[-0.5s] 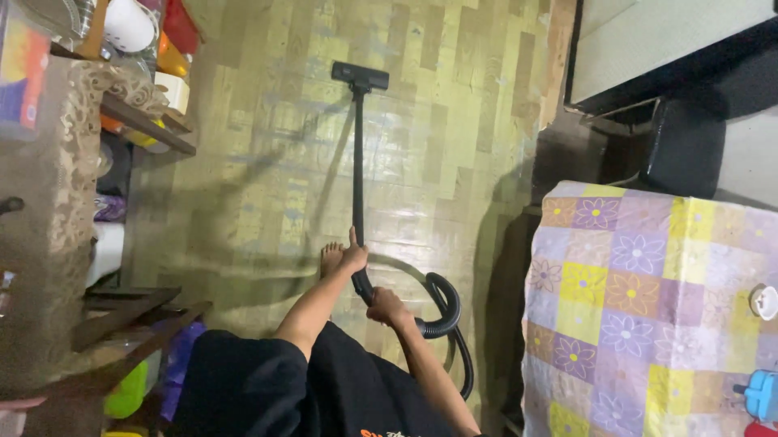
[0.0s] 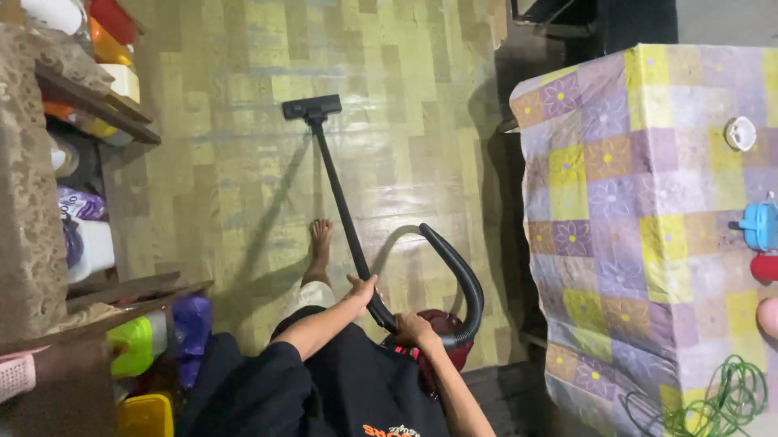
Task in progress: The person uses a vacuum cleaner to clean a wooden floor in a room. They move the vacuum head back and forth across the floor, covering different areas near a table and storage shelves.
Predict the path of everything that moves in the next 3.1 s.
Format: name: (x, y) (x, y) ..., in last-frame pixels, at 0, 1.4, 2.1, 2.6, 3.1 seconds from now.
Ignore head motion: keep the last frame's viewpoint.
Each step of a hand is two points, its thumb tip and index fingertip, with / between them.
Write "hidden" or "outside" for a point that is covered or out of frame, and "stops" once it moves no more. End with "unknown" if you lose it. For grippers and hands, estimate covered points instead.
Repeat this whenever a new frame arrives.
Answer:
vacuum cleaner with black wand and hose: (342, 206) (272, 51) (289, 131) (318, 218) (306, 195)
left hand: (382, 272)/(354, 273) (299, 119)/(285, 103) (314, 192)/(295, 178) (355, 282)/(326, 268) (342, 254)/(321, 243)
right hand: (393, 341)/(394, 326) (307, 166)/(310, 168) (330, 255)/(333, 251) (379, 355)/(377, 346) (372, 312)/(366, 305)

